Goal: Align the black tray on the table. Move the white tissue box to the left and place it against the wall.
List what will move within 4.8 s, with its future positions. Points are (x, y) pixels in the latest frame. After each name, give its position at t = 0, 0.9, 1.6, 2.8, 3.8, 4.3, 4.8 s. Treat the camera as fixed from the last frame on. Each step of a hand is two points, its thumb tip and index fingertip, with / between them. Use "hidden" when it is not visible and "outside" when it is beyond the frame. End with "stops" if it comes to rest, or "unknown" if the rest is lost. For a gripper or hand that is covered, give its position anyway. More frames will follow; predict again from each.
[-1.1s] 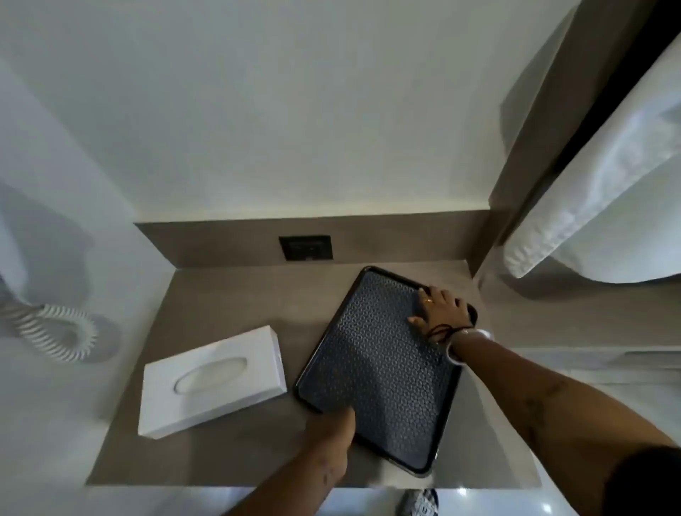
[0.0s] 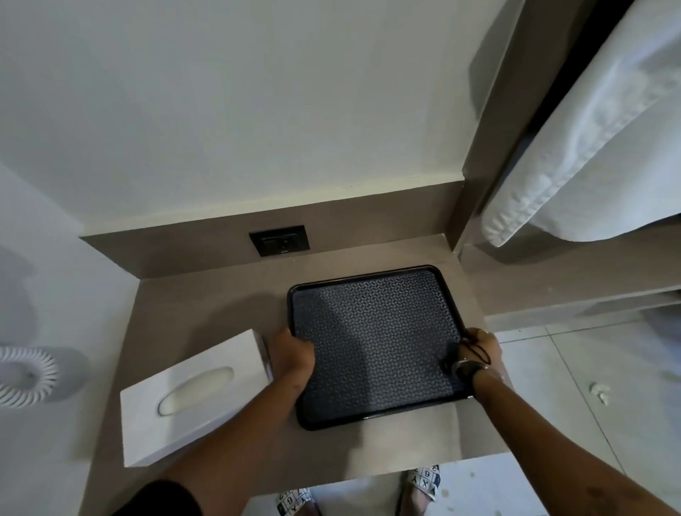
black textured tray: (378, 345) (374, 340) (368, 317) (367, 299) stops
white tissue box: (195, 395) (195, 395) (195, 395) (196, 391) (154, 355) (146, 360) (135, 341)
left hand: (303, 344)/(311, 344) (378, 423)/(353, 383) (370, 408)/(348, 368) (250, 408)/(223, 339) (192, 360)/(124, 345) (197, 390)/(160, 352) (188, 367)/(154, 333)
right hand: (463, 349)/(454, 347) (383, 423)/(395, 382) (376, 399)/(391, 362) (293, 457)/(301, 401) (273, 465)/(286, 404) (273, 464)/(290, 407) (275, 463)/(291, 407)

